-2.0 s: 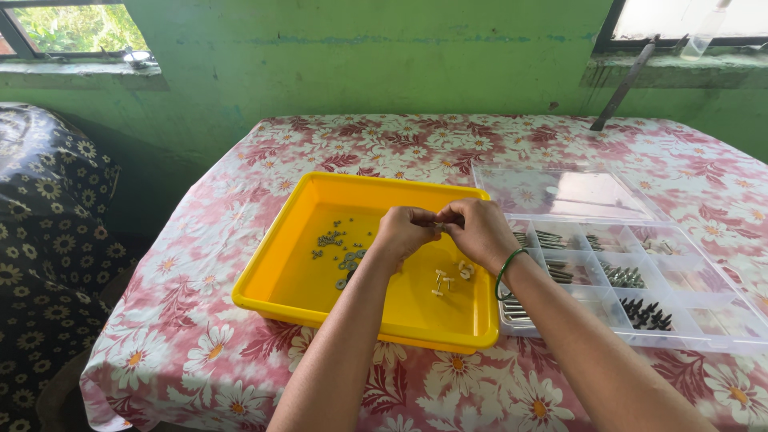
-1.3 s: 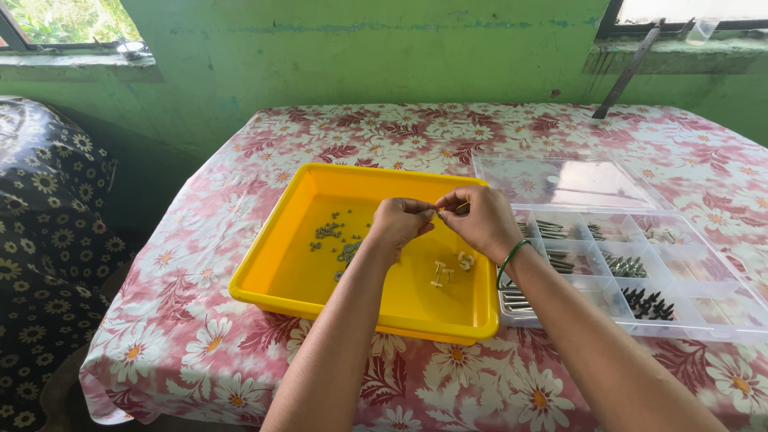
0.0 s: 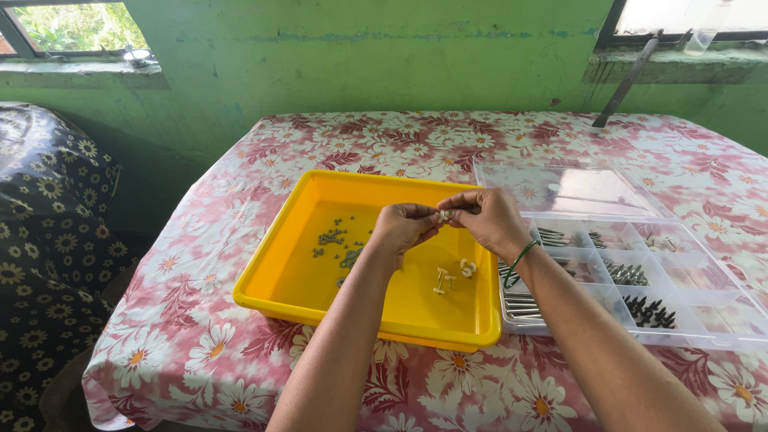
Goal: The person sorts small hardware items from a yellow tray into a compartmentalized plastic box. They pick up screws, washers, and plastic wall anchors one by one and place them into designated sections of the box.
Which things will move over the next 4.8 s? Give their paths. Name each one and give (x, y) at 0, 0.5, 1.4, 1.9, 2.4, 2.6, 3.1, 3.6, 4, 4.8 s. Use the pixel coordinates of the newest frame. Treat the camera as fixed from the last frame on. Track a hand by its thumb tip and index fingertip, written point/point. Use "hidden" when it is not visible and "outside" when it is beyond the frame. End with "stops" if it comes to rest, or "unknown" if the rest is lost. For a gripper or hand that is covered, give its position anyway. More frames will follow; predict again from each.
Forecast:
small bunch of nails with white plastic clips: (445, 215) (444, 214) (601, 205) (674, 228) hidden hidden hidden hidden hidden hidden
small bunch of nails with white plastic clips: (444, 275) (444, 275) (444, 275) (444, 275) (444, 275) (444, 275) (444, 275) hidden hidden (428, 218)
left hand: (438, 216)/(440, 216) (437, 217)/(439, 216) (599, 208)/(595, 202) (661, 233)/(661, 229) (617, 210)/(617, 205) (552, 199)/(552, 192) (435, 257)/(437, 244) (439, 277)/(442, 262) (434, 254)/(433, 247) (419, 219)/(415, 216)
right hand: (453, 214)/(445, 207) (451, 213)/(444, 207) (615, 206)/(612, 201) (685, 238)/(678, 223) (670, 221)/(662, 206) (598, 205)/(591, 197) (472, 261)/(453, 256) (460, 256)/(459, 259) (456, 245)/(447, 245) (439, 220)/(434, 215)

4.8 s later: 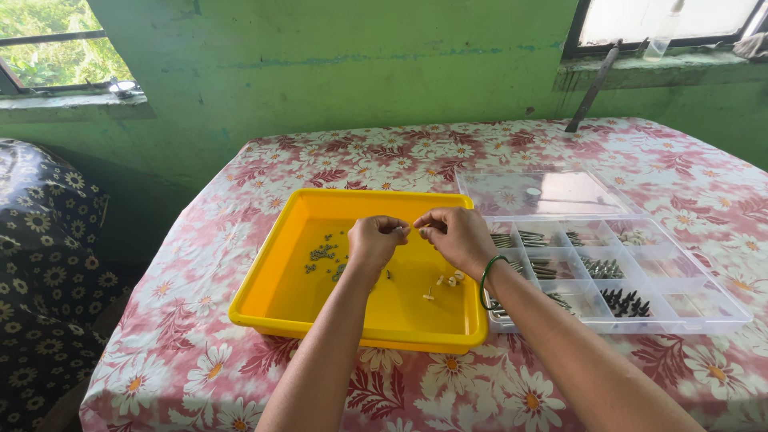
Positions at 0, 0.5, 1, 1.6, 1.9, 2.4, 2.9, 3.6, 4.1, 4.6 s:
small bunch of nails with white plastic clips: (415, 229) (420, 230) (422, 231) (422, 231) (423, 231) (422, 231) (422, 230) (422, 230) (423, 227) (460, 209)
left hand: (407, 230)/(403, 228) (409, 227)/(409, 223) (411, 227)/(411, 216) (408, 225)/(403, 216) (408, 223)/(404, 216) (408, 222)/(404, 215) (408, 221)/(404, 216) (411, 224)/(406, 215) (412, 224)/(406, 213) (454, 207)/(450, 200)
right hand: (426, 231)/(421, 226) (427, 232)/(420, 224) (428, 230)/(420, 224) (427, 228)/(421, 224) (427, 228)/(422, 222) (427, 228)/(421, 222) (427, 228)/(421, 222) (427, 227)/(422, 221) (426, 226)/(423, 221) (462, 212)/(457, 208)

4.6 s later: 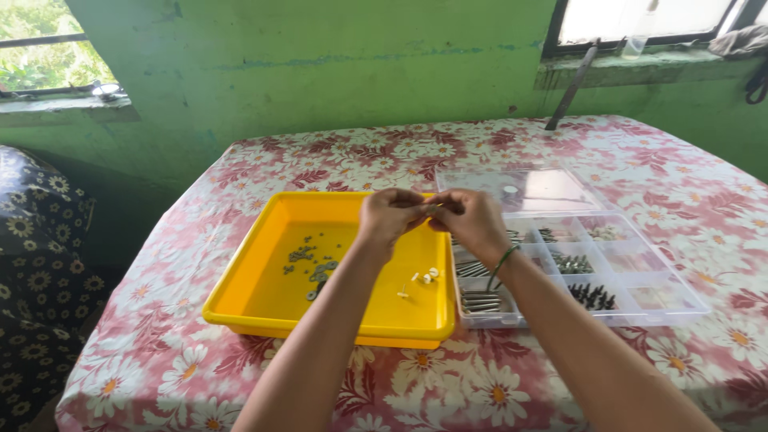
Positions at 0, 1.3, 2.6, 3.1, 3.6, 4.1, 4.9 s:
small bunch of nails with white plastic clips: hidden hidden (404, 254) (406, 227) (404, 232) (430, 211) (614, 221)
left hand: (426, 205)/(422, 199) (482, 203)/(482, 195) (398, 256)/(392, 256) (395, 231)/(396, 235) (397, 234)/(398, 229) (429, 216)/(429, 216) (612, 224)/(610, 221)
right hand: (431, 210)/(428, 207) (517, 206)/(512, 196) (412, 258)/(406, 251) (407, 229)/(408, 226) (406, 226)/(403, 227) (434, 206)/(431, 209) (621, 217)/(619, 215)

